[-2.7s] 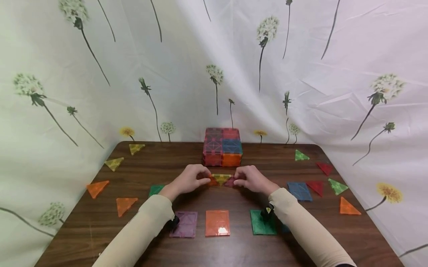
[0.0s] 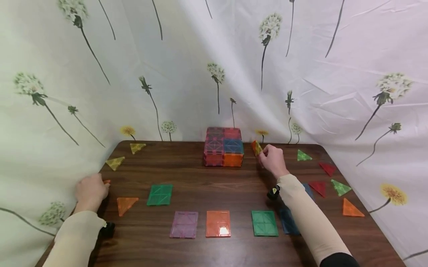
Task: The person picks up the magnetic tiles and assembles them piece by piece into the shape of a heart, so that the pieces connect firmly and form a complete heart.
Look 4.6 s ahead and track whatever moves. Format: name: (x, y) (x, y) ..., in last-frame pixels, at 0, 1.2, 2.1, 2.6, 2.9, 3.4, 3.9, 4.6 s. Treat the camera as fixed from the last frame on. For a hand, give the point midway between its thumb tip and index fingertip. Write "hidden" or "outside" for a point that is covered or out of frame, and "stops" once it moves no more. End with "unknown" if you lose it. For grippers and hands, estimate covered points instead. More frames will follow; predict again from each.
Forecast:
orange triangle tile: (106, 182) (167, 170) (204, 180) (206, 180) (206, 181) (206, 182) (208, 181) (212, 183)
red triangle tile: (318, 188) (318, 188) (316, 185) (314, 184) (315, 184) (276, 174) (226, 175) (220, 179)
left hand: (96, 185) (156, 167) (193, 178) (195, 179) (195, 180) (195, 180) (197, 180) (207, 176)
right hand: (253, 153) (248, 155) (282, 168) (305, 187) (309, 188) (267, 172) (219, 173) (214, 178)

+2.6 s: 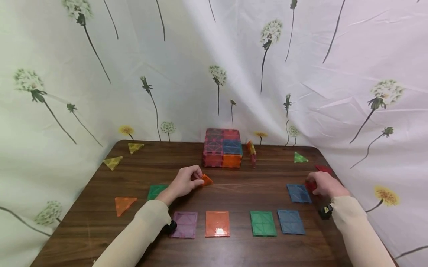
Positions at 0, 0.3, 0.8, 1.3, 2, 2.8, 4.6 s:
orange triangle tile: (206, 180) (206, 181) (206, 181) (208, 181) (212, 183) stops
red triangle tile: (311, 185) (312, 185) (276, 175) (227, 175) (220, 179) stops
orange triangle tile: (348, 210) (348, 210) (348, 210) (348, 210) (348, 210) (348, 210) (335, 205)
left hand: (195, 180) (194, 180) (195, 180) (196, 180) (207, 177) (207, 177) (206, 182)
right hand: (302, 188) (306, 189) (266, 173) (219, 174) (214, 178) (269, 172) (319, 198)

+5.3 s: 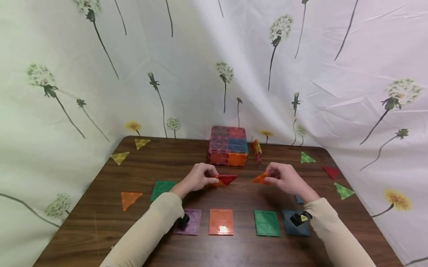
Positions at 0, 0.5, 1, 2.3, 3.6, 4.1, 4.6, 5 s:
orange triangle tile: (219, 182) (218, 182) (219, 183) (256, 145) (267, 145) stops
red triangle tile: (227, 179) (227, 179) (228, 179) (266, 150) (269, 148) stops
orange triangle tile: (262, 179) (236, 182) (236, 182) (273, 160) hidden hidden (271, 160) (271, 160)
yellow triangle tile: (119, 158) (119, 158) (119, 158) (119, 158) (129, 161) (128, 166) (125, 169) (164, 165)
left hand: (210, 180) (210, 180) (210, 180) (169, 168) (121, 164) (120, 165) (121, 169) (157, 159)
right hand: (257, 178) (232, 179) (230, 180) (266, 155) (263, 154) (264, 155) (270, 155) (300, 166)

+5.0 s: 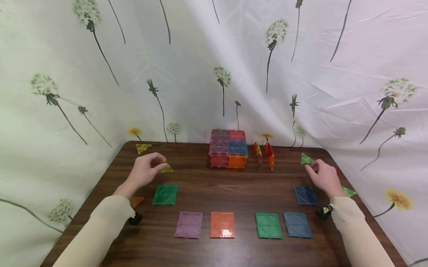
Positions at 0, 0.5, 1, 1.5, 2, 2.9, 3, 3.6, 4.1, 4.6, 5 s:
yellow triangle tile: (165, 169) (201, 178) (212, 182) stops
green triangle tile: (348, 192) (342, 188) (343, 191) (314, 178) (238, 176) (220, 180) stops
left hand: (158, 163) (193, 173) (204, 179) stops
right hand: (300, 167) (333, 188) (335, 191) (303, 175) (231, 174) (213, 178) (214, 178) (260, 166) (319, 170) (324, 177) (323, 177)

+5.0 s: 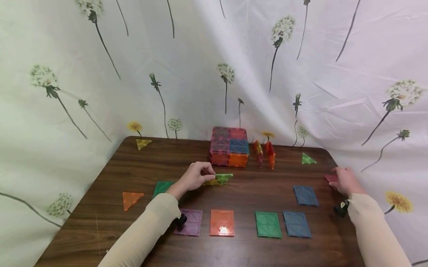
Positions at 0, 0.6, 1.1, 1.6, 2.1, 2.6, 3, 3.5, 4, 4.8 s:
yellow triangle tile: (213, 182) (213, 181) (213, 181) (213, 181) (214, 181) (214, 182) (215, 182) (225, 165) (271, 132) (277, 148)
green triangle tile: (223, 178) (224, 178) (224, 177) (223, 178) (224, 178) (224, 178) (224, 179) (237, 166) (280, 136) (281, 150)
red triangle tile: (331, 179) (305, 171) (258, 175) (237, 179) (233, 182) (231, 182) (232, 183) (246, 175) (284, 149) (283, 162)
left hand: (206, 177) (206, 176) (206, 176) (207, 177) (207, 177) (207, 177) (207, 177) (197, 170) (185, 173) (163, 164)
right hand: (323, 178) (296, 169) (253, 174) (232, 179) (228, 179) (224, 178) (224, 179) (239, 169) (281, 144) (279, 156)

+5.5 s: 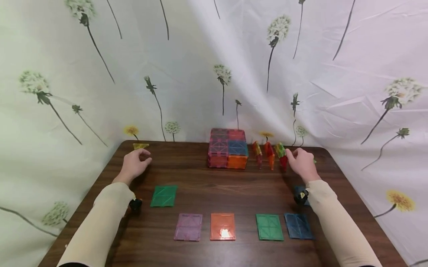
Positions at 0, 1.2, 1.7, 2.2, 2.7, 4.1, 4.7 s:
yellow triangle tile: (140, 146) (144, 158) (155, 161) (184, 171) (193, 182) (214, 184) (220, 184)
green triangle tile: (308, 160) (308, 160) (307, 158) (305, 158) (307, 159) (252, 175) (236, 187)
left hand: (141, 157) (136, 157) (147, 159) (174, 170) (185, 180) (205, 183) (212, 183)
right hand: (280, 154) (306, 162) (301, 164) (299, 160) (300, 163) (246, 175) (230, 187)

